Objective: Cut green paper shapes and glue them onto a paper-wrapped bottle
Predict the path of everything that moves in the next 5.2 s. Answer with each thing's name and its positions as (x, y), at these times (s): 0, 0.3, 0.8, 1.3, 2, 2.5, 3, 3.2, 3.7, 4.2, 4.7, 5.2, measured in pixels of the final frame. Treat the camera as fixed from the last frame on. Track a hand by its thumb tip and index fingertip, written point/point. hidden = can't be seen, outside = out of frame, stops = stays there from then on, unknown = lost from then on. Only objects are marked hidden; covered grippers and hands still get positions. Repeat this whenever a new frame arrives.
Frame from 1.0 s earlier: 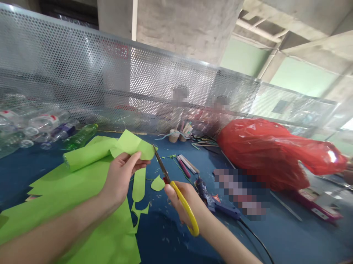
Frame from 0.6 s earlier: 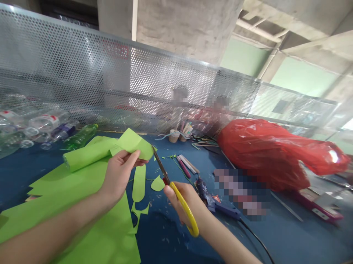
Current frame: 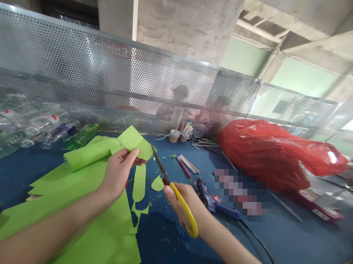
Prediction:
scissors with yellow and red handles: (171, 188) (170, 187) (170, 188) (171, 186) (172, 185) (172, 183) (189, 169) (183, 172) (186, 169) (167, 189) (161, 196) (160, 195)
green paper piece with rounded end: (136, 143) (135, 142) (139, 145) (143, 148) (145, 148) (144, 148) (156, 167) (151, 183) (158, 193) (139, 153) (135, 152) (136, 153)
left hand: (141, 149)/(140, 156) (140, 148)/(138, 156) (144, 152)/(144, 157) (147, 154)/(147, 161) (149, 154)/(147, 162) (148, 154)/(147, 161) (161, 173)/(158, 175) (155, 168)/(154, 151) (166, 182)/(165, 189) (141, 147)/(138, 159) (136, 146)/(126, 160) (137, 148)/(132, 160)
right hand: (161, 185)/(173, 201) (160, 185)/(173, 202) (163, 187)/(171, 204) (165, 185)/(168, 205) (165, 184)/(171, 203) (164, 182)/(170, 197) (167, 177)/(178, 177) (169, 182)/(172, 178) (169, 175)/(173, 175) (163, 190)/(161, 205) (155, 202)/(158, 214) (152, 204)/(157, 214)

